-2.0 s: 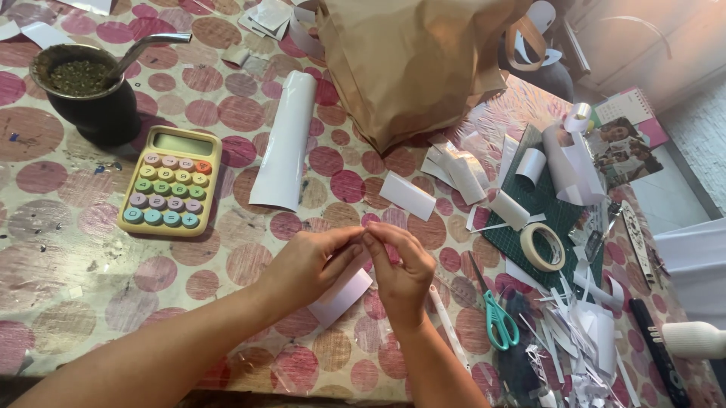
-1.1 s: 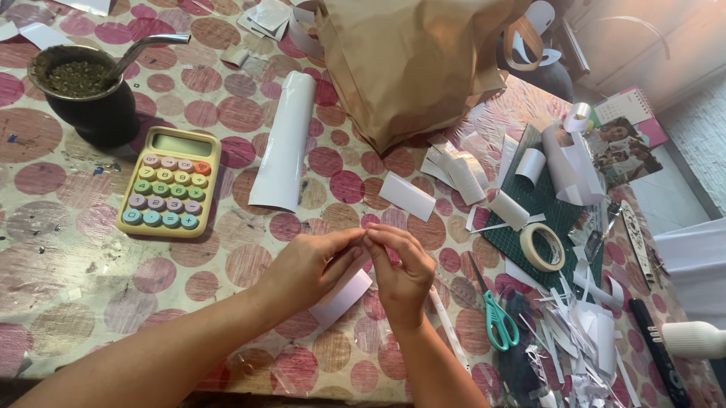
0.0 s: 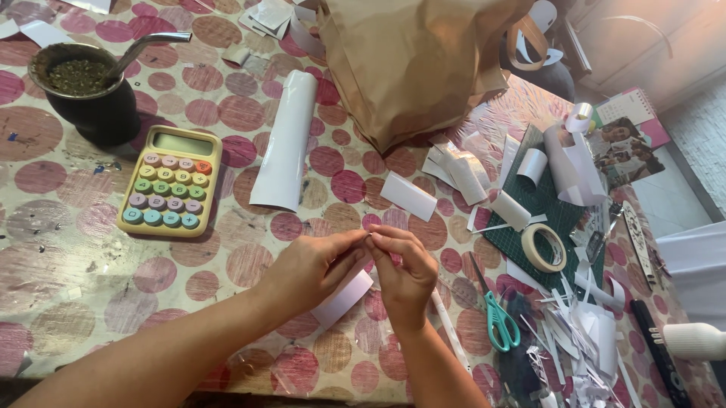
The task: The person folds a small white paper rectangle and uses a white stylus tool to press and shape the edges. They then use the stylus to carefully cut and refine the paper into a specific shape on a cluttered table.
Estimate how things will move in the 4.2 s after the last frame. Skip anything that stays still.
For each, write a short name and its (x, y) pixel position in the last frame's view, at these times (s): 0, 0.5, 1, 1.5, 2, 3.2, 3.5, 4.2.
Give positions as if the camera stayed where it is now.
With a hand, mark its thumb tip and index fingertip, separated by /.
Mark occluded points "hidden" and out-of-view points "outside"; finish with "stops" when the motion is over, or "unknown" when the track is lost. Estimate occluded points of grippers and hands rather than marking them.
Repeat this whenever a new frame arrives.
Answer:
curled glossy white backing paper: (349, 270) (350, 269) (341, 296) (324, 220) (264, 199) (306, 184) stops
clear adhesive film: hidden hidden hidden (356, 237) (390, 240) (340, 293) stops
left hand: (360, 256)/(373, 234) (362, 254)/(373, 233) (356, 238)/(361, 250) (309, 189)/(313, 193) (258, 165)/(259, 158) (327, 350)/(333, 338) (318, 346)/(329, 336) (321, 329)/(319, 325)
right hand: (366, 240)/(370, 238) (369, 238)/(374, 240) (366, 251)/(364, 250) (377, 256)/(365, 253) (419, 243)/(417, 240) (367, 269)/(364, 258) (364, 267)/(361, 258) (359, 262)/(355, 248)

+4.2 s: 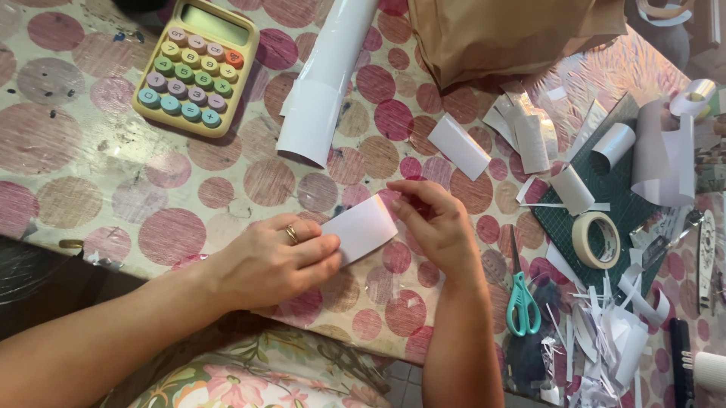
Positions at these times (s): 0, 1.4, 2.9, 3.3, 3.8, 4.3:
white paper rectangle: (358, 231) (359, 251) stops
clear adhesive film: (361, 229) (359, 250) stops
translucent pink ruler: (471, 240) (471, 240) (471, 240) (471, 240) (458, 225) (489, 171)
left hand: (335, 262)/(334, 257) (338, 281)/(331, 281) (332, 304)/(330, 299) (329, 305)/(328, 299) (324, 309)/(335, 296) (337, 337)/(351, 297)
right hand: (391, 201)/(391, 185) (368, 215)/(374, 180) (366, 224)/(365, 228) (379, 215)/(379, 215) (460, 248)/(477, 229) (498, 202)/(505, 192)

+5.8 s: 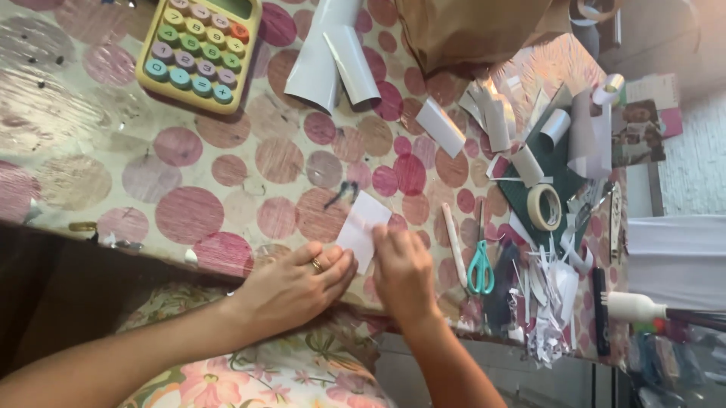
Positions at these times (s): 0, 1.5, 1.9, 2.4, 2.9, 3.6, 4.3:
translucent pink ruler: (361, 224) (344, 259) (344, 248) (371, 203) (375, 200) (369, 214) (355, 251)
left hand: (331, 286)/(353, 262) (335, 295)/(330, 299) (334, 294)/(329, 297) (337, 294)/(329, 298) (336, 297)/(330, 300) (337, 293)/(335, 293) (337, 295)/(330, 300)
right hand: (383, 238)/(378, 231) (366, 263)/(357, 261) (371, 258)/(360, 255) (389, 223)/(383, 212) (390, 216)/(384, 208) (384, 226)/(376, 218) (367, 262)/(362, 256)

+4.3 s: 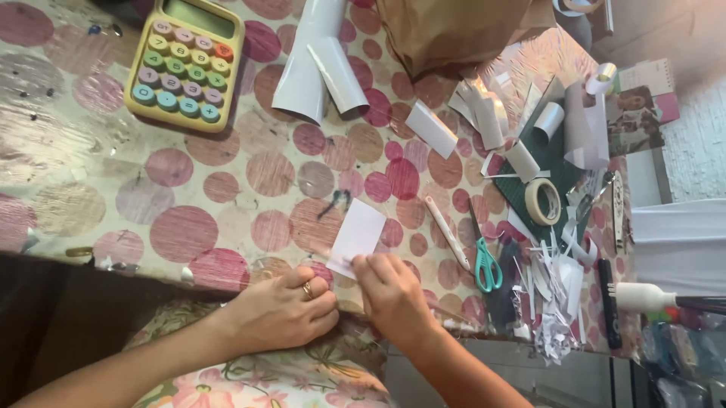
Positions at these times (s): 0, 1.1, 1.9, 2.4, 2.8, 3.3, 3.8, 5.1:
white paper rectangle: (356, 238) (356, 238) (356, 238) (356, 238) (356, 238) (356, 238) (347, 248) (423, 284)
clear adhesive film: (356, 238) (356, 238) (356, 238) (356, 238) (356, 238) (356, 238) (347, 248) (423, 284)
translucent pink ruler: (339, 261) (355, 231) (356, 230) (467, 214) (466, 202) stops
left hand: (331, 305)/(325, 310) (326, 304)/(321, 309) (324, 306)/(321, 309) (337, 344)/(311, 319) (335, 349)/(310, 324) (336, 352)/(309, 328) (334, 352)/(309, 326) (402, 247)/(407, 234)
right hand: (360, 269)/(355, 263) (380, 245)/(370, 234) (383, 246)/(361, 235) (467, 226)/(469, 209) (424, 208)/(422, 223) (365, 219)/(365, 213) (364, 222)/(370, 221) (417, 335)/(417, 332)

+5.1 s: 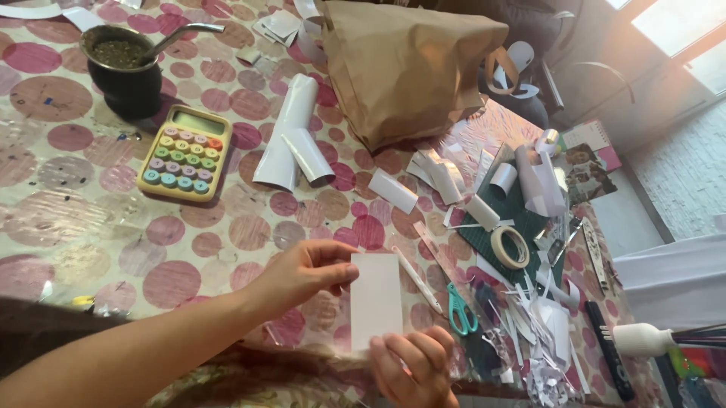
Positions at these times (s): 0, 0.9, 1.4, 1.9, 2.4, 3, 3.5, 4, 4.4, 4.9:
white paper rectangle: (375, 301) (334, 248) (331, 259) (330, 256) (337, 236) (347, 209) (364, 219) (587, 321) (520, 295) (468, 255)
clear adhesive film: (375, 301) (334, 248) (331, 259) (330, 257) (327, 244) (329, 185) (319, 174) (346, 255) (345, 290) (352, 288)
left hand: (356, 271)/(362, 263) (346, 212)/(348, 223) (352, 222)/(350, 233) (350, 222)/(351, 233) (341, 207)/(342, 220) (309, 165)/(305, 171) (293, 143)/(287, 149) (338, 212)/(335, 215) (352, 244)/(350, 252) (353, 250)/(356, 259)
right hand: (374, 349)/(373, 345) (353, 218)/(349, 214) (354, 227)/(352, 221) (356, 229)/(353, 226) (363, 229)/(361, 226) (369, 231)/(364, 231) (399, 253)/(396, 248) (620, 347)/(628, 338) (540, 311)/(547, 306) (475, 257)/(483, 248)

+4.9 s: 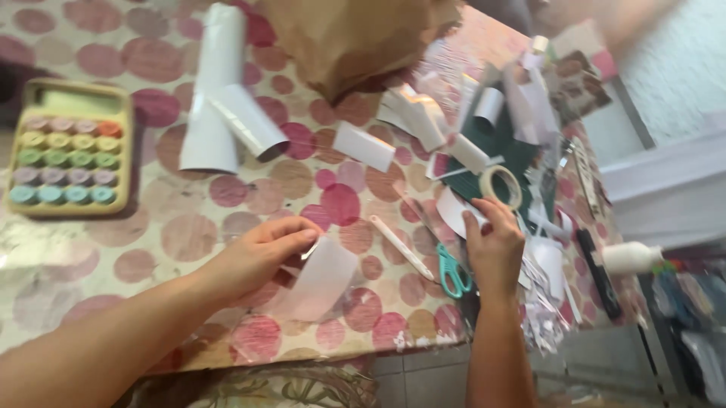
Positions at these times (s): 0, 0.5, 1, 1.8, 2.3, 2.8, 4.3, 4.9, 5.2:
clear adhesive film: (322, 279) (339, 267) (317, 269) (311, 278) (309, 281) stops
left hand: (317, 236)/(323, 244) (323, 234)/(329, 244) (308, 230)/(311, 244) (314, 233)/(318, 245) (314, 233)/(316, 249) (313, 233)/(317, 246) (312, 233)/(311, 248) (311, 232)/(310, 243) (312, 235)/(305, 241)
right hand: (465, 214)/(474, 202) (358, 257)/(358, 234) (348, 233)/(346, 223) (323, 240)/(320, 236) (325, 247)/(318, 242) (322, 242)/(320, 238) (322, 250)/(318, 246) (328, 250)/(326, 244) (327, 254)/(324, 247)

